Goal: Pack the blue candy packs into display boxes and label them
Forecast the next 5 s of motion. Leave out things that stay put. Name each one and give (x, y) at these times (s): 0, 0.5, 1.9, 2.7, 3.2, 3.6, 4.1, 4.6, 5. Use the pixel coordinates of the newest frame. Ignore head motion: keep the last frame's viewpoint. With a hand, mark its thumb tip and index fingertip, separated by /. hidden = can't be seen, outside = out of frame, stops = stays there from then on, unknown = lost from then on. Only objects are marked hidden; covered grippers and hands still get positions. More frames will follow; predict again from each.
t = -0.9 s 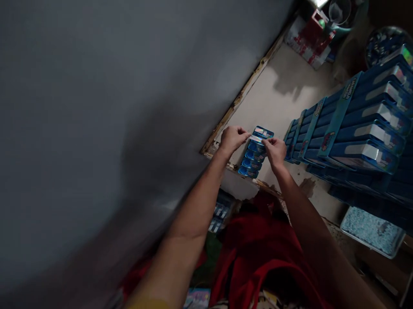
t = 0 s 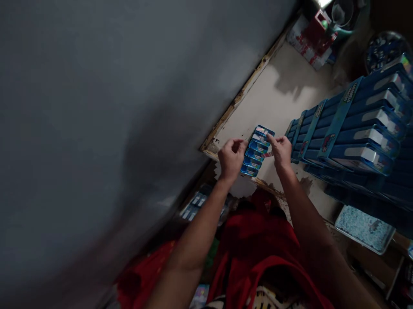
holographic sticker sheet: outside outside outside (400, 174) outside outside outside hidden hidden
holographic label strip: hidden (254, 156) hidden hidden hidden hidden (259, 146) stops
holographic label strip: hidden hidden hidden hidden hidden outside (329, 224) (251, 155) (250, 152)
left hand: (248, 142)/(243, 140) (253, 154)/(246, 156) (397, 177)/(386, 154) outside outside outside (326, 224)/(307, 216) (243, 152)/(242, 153) (244, 148)/(244, 149)
right hand: (268, 133)/(275, 141) (258, 150)/(268, 150) outside outside outside outside (342, 235)/(333, 228) (257, 154)/(258, 158) (257, 153)/(258, 156)

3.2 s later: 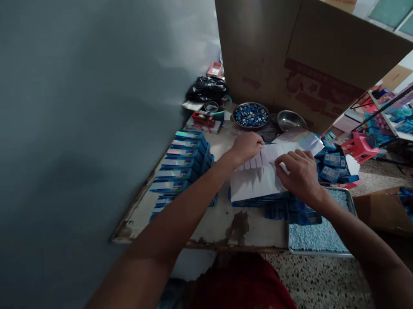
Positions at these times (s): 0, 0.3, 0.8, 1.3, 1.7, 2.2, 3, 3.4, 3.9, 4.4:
holographic label strip: hidden (237, 203) (141, 262) (149, 225) (155, 222) stops
holographic label strip: hidden hidden hidden hidden hidden hidden (132, 241) (136, 236) (98, 246) (105, 249)
left hand: (259, 147)/(264, 148) (218, 181)/(231, 179) (119, 267)/(130, 267) (138, 227)/(140, 228) (147, 221)/(148, 222) (134, 227)/(127, 231) (133, 239)/(132, 244) (133, 236)/(131, 241) (93, 244)/(94, 250) (95, 248)/(98, 253)
right hand: (277, 164)/(275, 167) (241, 211)/(248, 215) (131, 270)/(156, 265) (152, 221)/(159, 224) (157, 220)/(163, 222) (146, 218)/(167, 216) (139, 235)/(156, 228) (148, 230)/(153, 226) (102, 254)/(129, 233) (120, 242)/(136, 239)

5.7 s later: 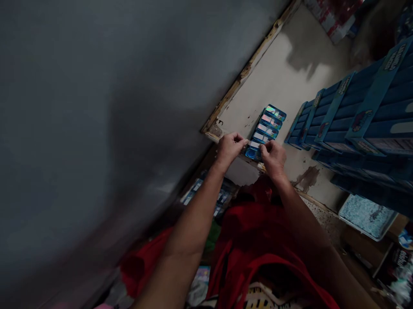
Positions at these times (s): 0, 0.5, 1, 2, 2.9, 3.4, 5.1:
holographic label strip: hidden hidden hidden hidden outside (318, 198) (253, 153)
holographic label strip: hidden hidden hidden hidden hidden (329, 223) (260, 174)
left hand: (248, 141)/(244, 143) (234, 138)/(229, 131) unknown
right hand: (262, 145)/(264, 150) (270, 153)/(276, 149) outside outside outside (327, 195)/(323, 198) (256, 153)/(266, 162)

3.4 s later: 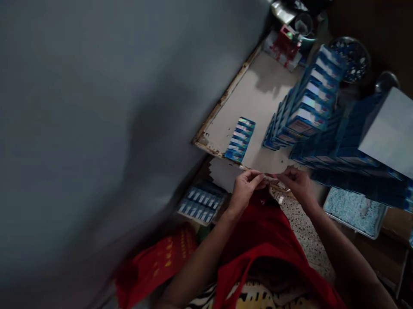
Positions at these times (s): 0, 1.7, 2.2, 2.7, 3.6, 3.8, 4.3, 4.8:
single bundle of blue candy packs: (239, 140) (239, 140) (238, 140) (237, 105) (251, 78) hidden hidden hidden
stack of labelled blue candy packs: (316, 93) (316, 93) (316, 93) (316, 93) (286, 89) (247, 88) (234, 96) (231, 95)
holographic label strip: (270, 178) (230, 156) hidden hidden hidden hidden hidden hidden
holographic label strip: (281, 197) (237, 172) (252, 187) hidden hidden hidden (249, 137) (283, 110)
left hand: (267, 175)/(262, 177) (225, 146)/(223, 150) (247, 157)/(239, 151) (254, 126)/(244, 118) (287, 81)/(282, 80) (247, 81)/(245, 74) (232, 92)/(225, 89) (277, 104)/(268, 110)
right hand: (276, 174)/(279, 180) (232, 154)/(241, 161) (253, 170)/(259, 180) unknown

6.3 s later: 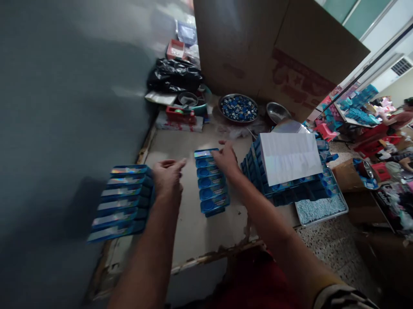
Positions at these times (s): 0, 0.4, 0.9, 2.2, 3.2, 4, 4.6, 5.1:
holographic sticker sheet: (290, 157) (290, 157) (284, 160) (287, 166) (293, 153) stops
holographic label strip: hidden hidden hidden hidden (200, 212) (189, 183) (198, 162) (202, 161)
holographic label strip: hidden hidden hidden hidden (228, 222) (219, 191) (215, 172) (216, 173)
left hand: (186, 159)/(171, 162) (274, 132)/(272, 131) (302, 135)/(303, 136) (301, 137)/(300, 139) (157, 207)/(207, 206) (180, 183)/(181, 188) (191, 160)/(188, 164) (197, 161)/(195, 169)
right hand: (205, 151)/(205, 144) (300, 179)/(296, 183) (307, 139)/(303, 133) (312, 146)/(309, 146) (202, 209)/(217, 210) (196, 177)/(207, 178) (207, 158)/(211, 160) (210, 159)/(216, 156)

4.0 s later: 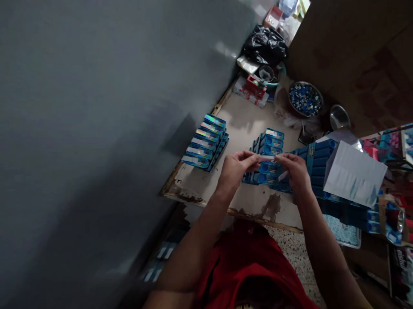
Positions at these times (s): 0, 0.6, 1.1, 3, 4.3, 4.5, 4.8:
holographic sticker sheet: (355, 174) (355, 174) (355, 174) (355, 174) (364, 176) (375, 178) (400, 197)
holographic label strip: (267, 158) (267, 141) (269, 142) (274, 142) stops
holographic label strip: (283, 176) (273, 155) (273, 156) (270, 151) (328, 163) stops
left hand: (264, 156)/(256, 158) (265, 138)/(260, 139) (267, 140)/(259, 144) (260, 153)/(250, 150) (366, 179)/(350, 162) (378, 172)/(367, 162) outside/(402, 170)
right hand: (274, 156)/(276, 160) (274, 141)/(275, 144) (275, 143)/(280, 142) (277, 155)/(281, 146) (396, 197)/(394, 183) outside outside

